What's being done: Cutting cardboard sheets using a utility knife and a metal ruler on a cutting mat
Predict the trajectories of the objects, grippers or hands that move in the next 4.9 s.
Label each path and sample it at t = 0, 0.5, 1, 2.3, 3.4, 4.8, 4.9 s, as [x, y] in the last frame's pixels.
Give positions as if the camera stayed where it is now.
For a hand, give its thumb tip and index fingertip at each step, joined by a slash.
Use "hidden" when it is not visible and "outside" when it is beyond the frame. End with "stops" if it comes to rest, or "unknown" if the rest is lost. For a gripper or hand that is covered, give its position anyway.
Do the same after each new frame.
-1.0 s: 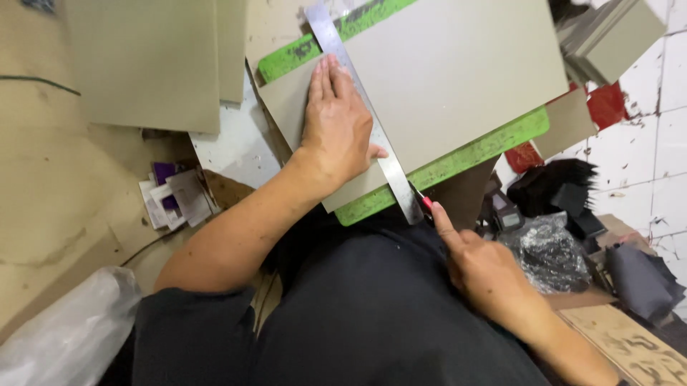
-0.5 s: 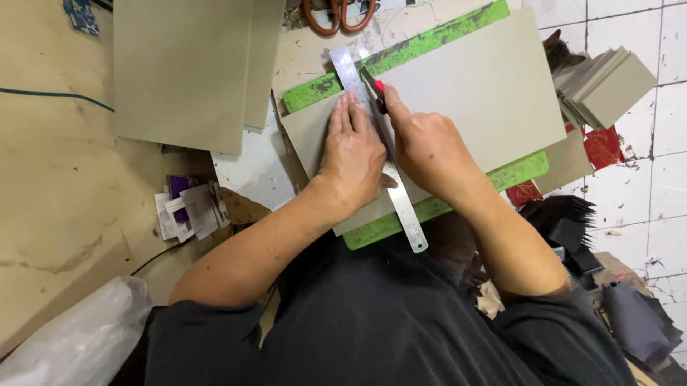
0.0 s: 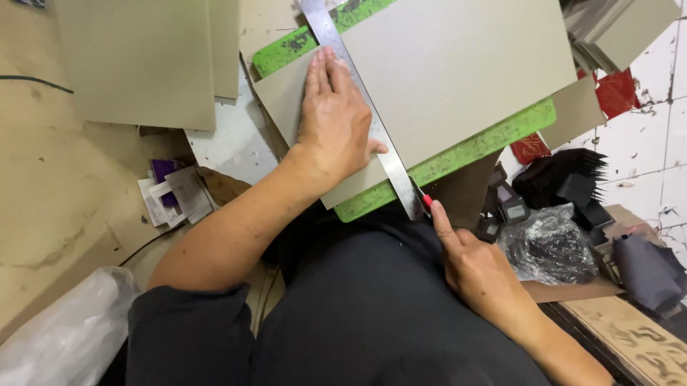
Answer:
red utility knife: [427, 202] [359, 43] [419, 189] [430, 198] [428, 197] [441, 174] [411, 171]
small grey cardboard piece: [317, 129] [317, 129] [315, 129] [317, 130] [317, 131] [323, 136] [324, 141]
left hand: [386, 147]/[343, 63] [382, 150]/[343, 64] [384, 150]/[343, 65] [382, 153]/[339, 69] [385, 150]/[342, 64] [385, 156]/[341, 71] [373, 127]/[326, 67]
right hand: [456, 261]/[436, 204] [390, 91]/[367, 37] [445, 246]/[426, 186] [464, 257]/[442, 202] [464, 256]/[437, 197] [414, 218]/[446, 175] [392, 212]/[420, 168]

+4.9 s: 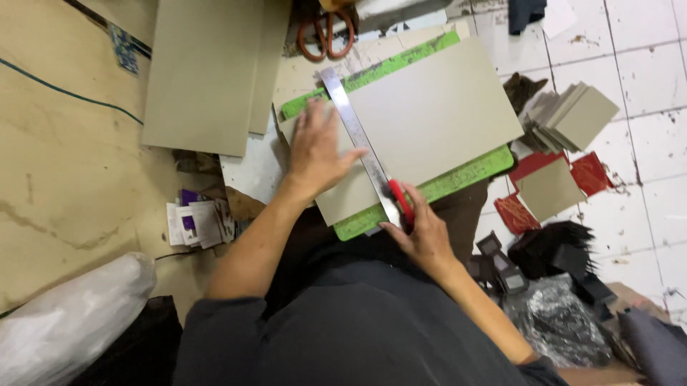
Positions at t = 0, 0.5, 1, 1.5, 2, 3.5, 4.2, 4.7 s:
red utility knife: [400, 199] [446, 198] [420, 122] [432, 136] stops
metal ruler: [362, 148] [423, 126] [423, 141] stops
small grey cardboard piece: [330, 163] [336, 158] [318, 156] [342, 153] [399, 142] [364, 169] [360, 165] [371, 152]
small grey cardboard piece: hidden hidden hidden hidden hidden [393, 171] [578, 136] [661, 99]
left hand: [368, 153]/[335, 110] [296, 132]/[283, 126] [268, 143]/[262, 135] [302, 137]/[275, 109] [356, 133]/[331, 97] [384, 164]/[330, 120] [357, 128]/[346, 110] [339, 136]/[338, 136]
right hand: [383, 226]/[405, 185] [430, 209]/[449, 184] [414, 143]/[423, 123] [390, 171]/[391, 139] [443, 179]/[457, 145] [384, 210]/[392, 170] [605, 180]/[614, 167] [667, 147]/[651, 153]

